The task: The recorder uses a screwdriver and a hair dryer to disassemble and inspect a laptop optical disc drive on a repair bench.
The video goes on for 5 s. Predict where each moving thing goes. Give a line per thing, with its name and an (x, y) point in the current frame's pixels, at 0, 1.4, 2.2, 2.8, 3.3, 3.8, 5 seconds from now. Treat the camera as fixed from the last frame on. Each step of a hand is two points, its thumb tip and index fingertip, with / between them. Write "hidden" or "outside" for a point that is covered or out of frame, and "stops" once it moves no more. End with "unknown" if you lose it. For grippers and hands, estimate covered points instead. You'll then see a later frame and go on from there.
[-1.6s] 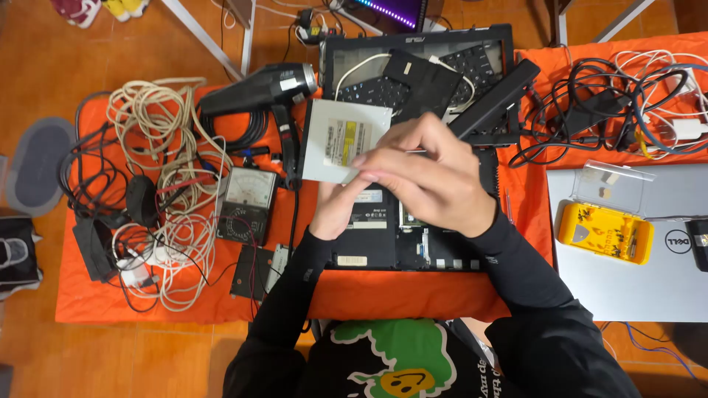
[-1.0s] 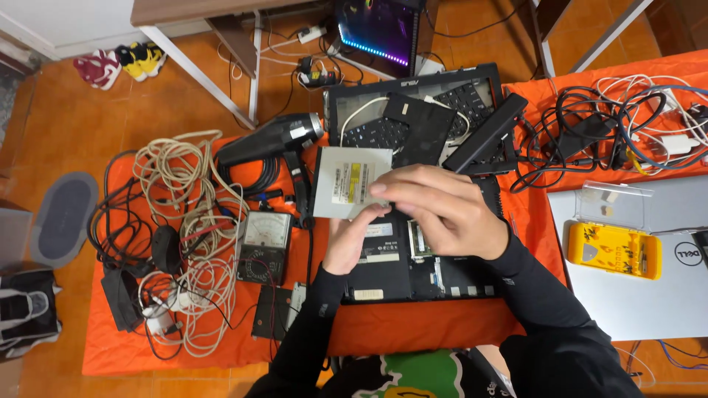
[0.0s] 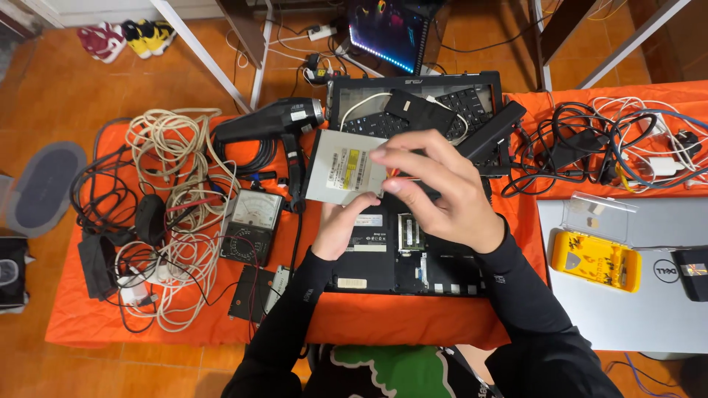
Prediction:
red and yellow screwdriver: (391, 178) (393, 167) (402, 161) stops
right hand: (387, 181)/(378, 156) (383, 175)/(378, 144) (398, 164)/(397, 131) (395, 164)/(400, 132) (390, 168)/(388, 136) (392, 168)/(387, 139) (394, 161)/(390, 126)

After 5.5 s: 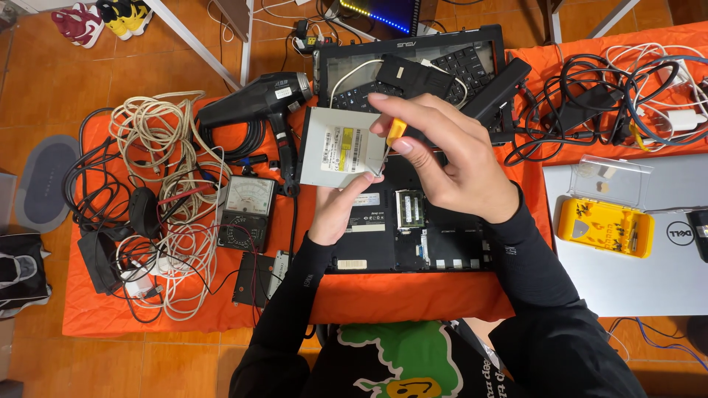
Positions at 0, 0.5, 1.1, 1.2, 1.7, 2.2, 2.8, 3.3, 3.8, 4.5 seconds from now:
right hand: (390, 142)/(377, 99) (385, 150)/(373, 117) (385, 148)/(372, 111) (383, 149)/(374, 118) (395, 136)/(380, 99) (382, 152)/(374, 116) (384, 152)/(374, 113) (388, 147)/(372, 112) (382, 160)/(373, 126) (383, 158)/(374, 125)

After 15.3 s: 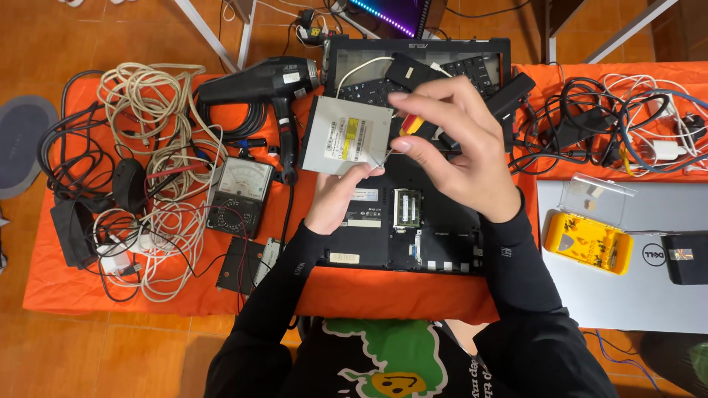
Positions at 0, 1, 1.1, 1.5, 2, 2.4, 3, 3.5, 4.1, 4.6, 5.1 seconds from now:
silver optical disc drive: (346, 137) (345, 137) (345, 136) (345, 138) (346, 137) (346, 137) (351, 138) (324, 142) (364, 142) (352, 142) (352, 142)
red and yellow screwdriver: (405, 134) (409, 132) (410, 130) (408, 134) (408, 137) (408, 135) (407, 135) (395, 137) (418, 141) (415, 144) (427, 139)
left hand: (366, 166)/(368, 148) (362, 162)/(365, 143) (362, 163)/(366, 144) (362, 163)/(366, 143) (364, 164)/(367, 147) (365, 165)/(369, 147) (369, 166)/(373, 147) (350, 166)/(347, 129) (379, 166)/(378, 141) (369, 168)/(371, 147) (369, 169)/(373, 152)
right hand: (395, 142)/(398, 97) (404, 136)/(399, 103) (409, 133)/(402, 102) (399, 144)/(395, 105) (397, 146)/(399, 106) (405, 141)/(402, 100) (406, 136)/(397, 100) (392, 147)/(378, 121) (414, 152)/(400, 113) (418, 149)/(409, 116) (422, 145)/(422, 105)

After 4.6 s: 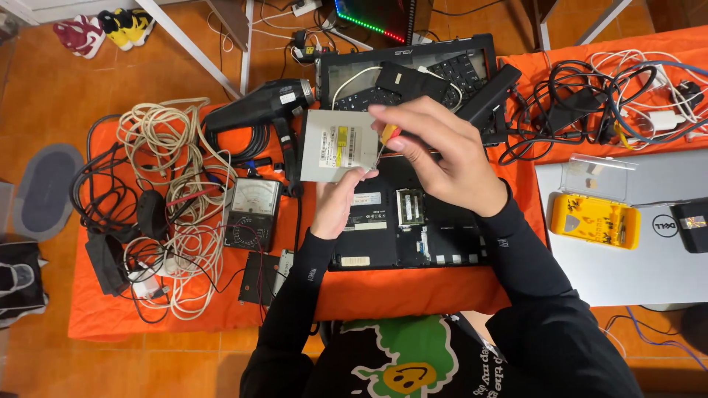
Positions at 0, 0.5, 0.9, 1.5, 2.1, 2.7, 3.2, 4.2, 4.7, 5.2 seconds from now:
right hand: (390, 144)/(376, 116) (391, 140)/(385, 104) (388, 150)/(386, 118) (390, 147)/(382, 115) (396, 145)/(382, 113) (396, 142)/(383, 115) (388, 149)/(382, 111) (386, 149)/(382, 114) (392, 142)/(383, 103) (383, 155)/(382, 116)

